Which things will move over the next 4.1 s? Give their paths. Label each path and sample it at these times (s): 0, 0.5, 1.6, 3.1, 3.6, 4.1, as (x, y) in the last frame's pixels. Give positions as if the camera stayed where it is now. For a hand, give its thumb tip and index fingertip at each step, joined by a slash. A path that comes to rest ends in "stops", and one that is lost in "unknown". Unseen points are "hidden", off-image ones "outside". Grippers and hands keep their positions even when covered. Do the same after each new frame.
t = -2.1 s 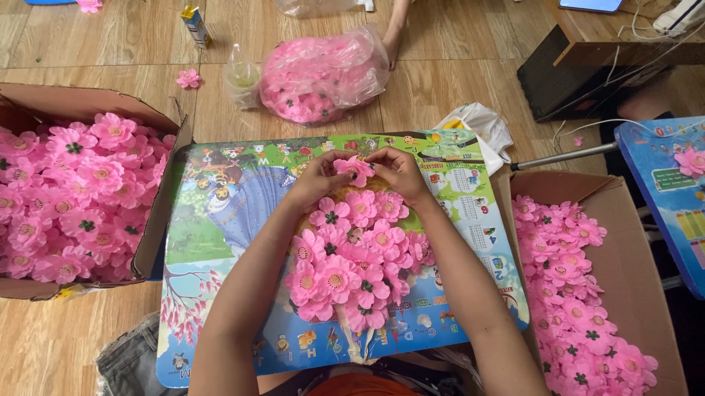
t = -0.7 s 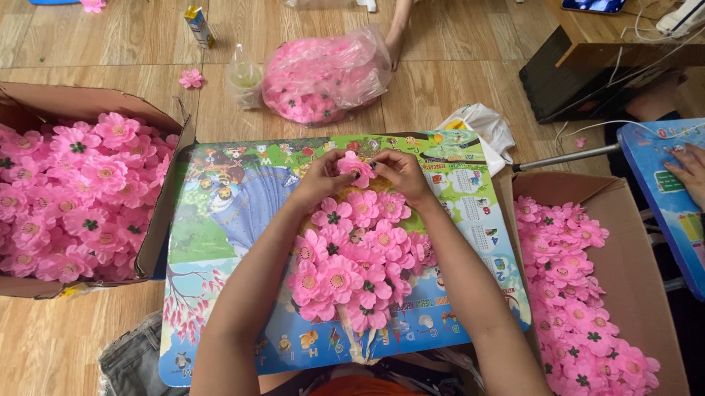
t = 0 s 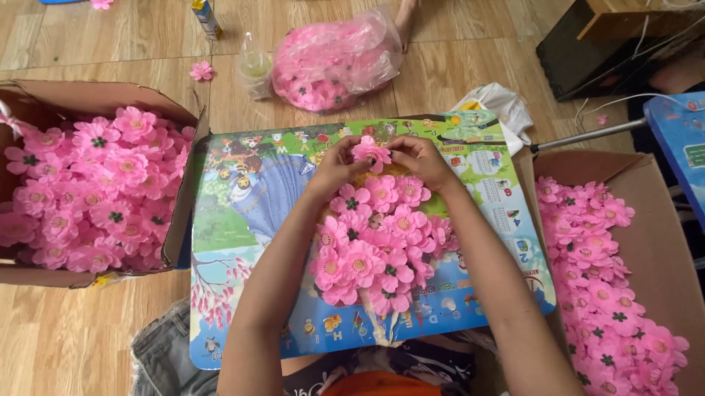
left hand: (372, 165)/(365, 141) (375, 171)/(371, 144) (372, 154)/(364, 143) (368, 165)/(365, 142) (361, 154)/(356, 135) (362, 156)/(358, 135)
right hand: (390, 156)/(385, 151) (393, 156)/(388, 151) (402, 145)/(406, 152) (394, 150)/(389, 151) (473, 159)/(470, 173) outside

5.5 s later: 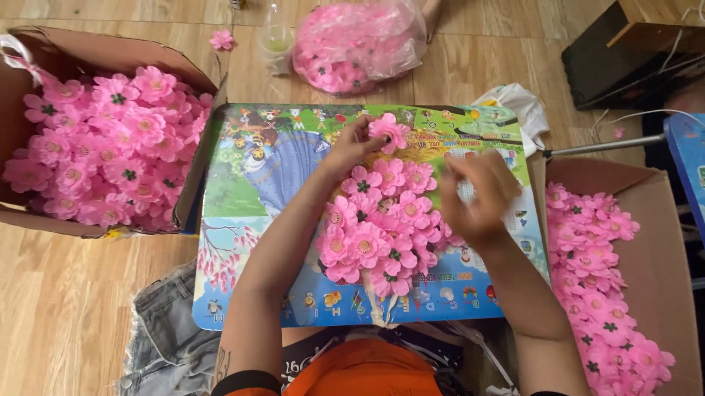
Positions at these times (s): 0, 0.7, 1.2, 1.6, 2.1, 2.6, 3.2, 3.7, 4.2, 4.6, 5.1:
pink artificial flower: (389, 132) (384, 132) (384, 132) (387, 131) (383, 134) (384, 128) (392, 138) (395, 131) (393, 132) (394, 132) (403, 129)
left hand: (385, 142)/(384, 122) (380, 140)/(380, 121) (380, 140)/(380, 122) (384, 141)/(383, 123) (384, 144)/(380, 121) (386, 142)/(377, 124) (394, 152)/(386, 130) (387, 141)/(394, 130) (387, 141)/(384, 131) (385, 137)/(375, 143) (393, 149)/(388, 142)
right hand: (450, 179)/(448, 168) (480, 370)/(488, 368) (491, 382)/(497, 385) (485, 384)/(496, 386) (421, 168)/(425, 171) (412, 137)/(412, 135) (390, 148)/(396, 138) (397, 146)/(398, 137) (395, 146)/(395, 137) (395, 147)/(396, 140) (401, 140)/(406, 134)

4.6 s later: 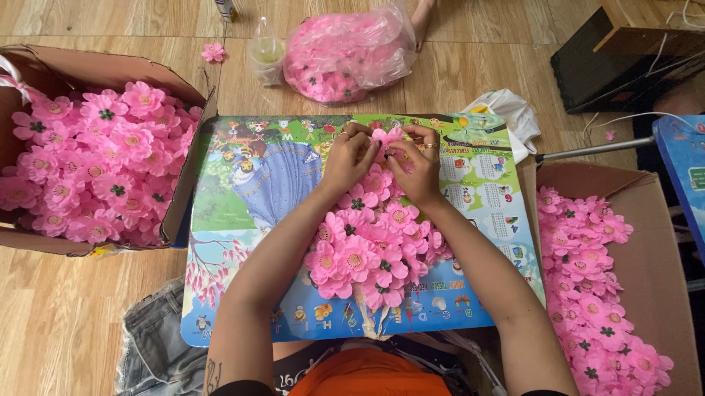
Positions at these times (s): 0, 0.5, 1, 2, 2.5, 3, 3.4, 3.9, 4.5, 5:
left hand: (379, 146)/(368, 151) (386, 157)/(381, 150) (376, 159)/(386, 141) (382, 159)/(385, 140) (369, 138)/(383, 134) (384, 160)/(379, 130) (378, 151)/(381, 142) (379, 152)/(382, 151) (388, 166)/(383, 124) (388, 157)/(385, 130)

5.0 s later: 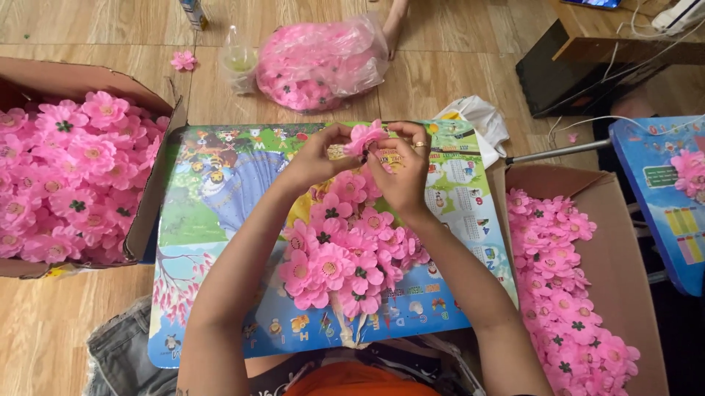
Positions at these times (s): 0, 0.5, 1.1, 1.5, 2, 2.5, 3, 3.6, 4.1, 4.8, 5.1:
pink artificial flower: (366, 137) (374, 145) (366, 156) (370, 165) (375, 157) (374, 161) (374, 162) (379, 172) (390, 174) (382, 176) (383, 178)
left hand: (365, 164)/(362, 137) (353, 169)/(361, 151) (353, 166)/(354, 157) (357, 174)/(361, 164) (364, 168)/(366, 154) (361, 173)/(364, 155) (364, 175)/(366, 159) (370, 179)/(370, 174) (378, 179)/(380, 165) (355, 386)/(368, 375) (368, 335)/(377, 325)
right hand: (369, 153)/(376, 150) (378, 159)/(382, 144) (374, 171)/(375, 157) (376, 175)/(379, 167) (376, 171)/(378, 159) (379, 173)/(381, 164) (380, 170)/(377, 164) (381, 174)/(382, 180) (395, 181)/(399, 181) (388, 186)/(389, 182) (391, 188)/(391, 182)

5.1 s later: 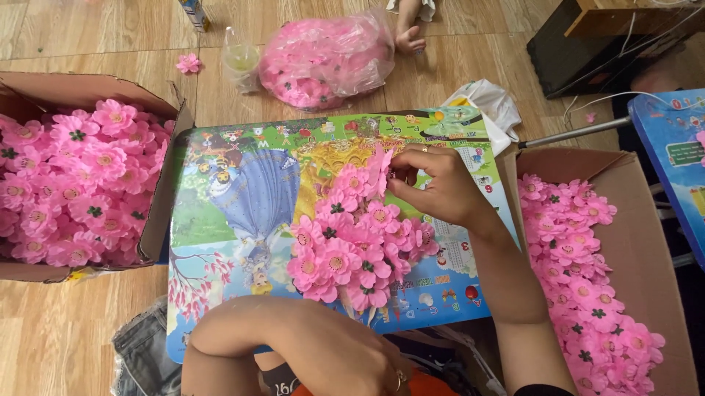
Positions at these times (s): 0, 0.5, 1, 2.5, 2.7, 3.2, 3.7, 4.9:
pink artificial flower: (380, 171) (384, 164) (377, 156) (102, 175) hidden hidden hidden hidden
pink artificial flower: (374, 178) (374, 178) (374, 178) (374, 178) (371, 174) (372, 175) (372, 143) (368, 148)
left hand: (367, 329)/(376, 319) (342, 144)/(359, 137) (388, 186)/(383, 158) (81, 161)/(30, 160) (125, 121)/(92, 110) (346, 165)/(351, 141) (338, 154)/(347, 139) (359, 159)/(360, 143)
right hand: (388, 180)/(388, 175) (391, 175)/(393, 170) (379, 175)/(385, 168) (395, 169)/(392, 156) (390, 170)/(378, 167) (389, 169)/(387, 168) (384, 144)/(383, 144) (377, 147)/(374, 144)

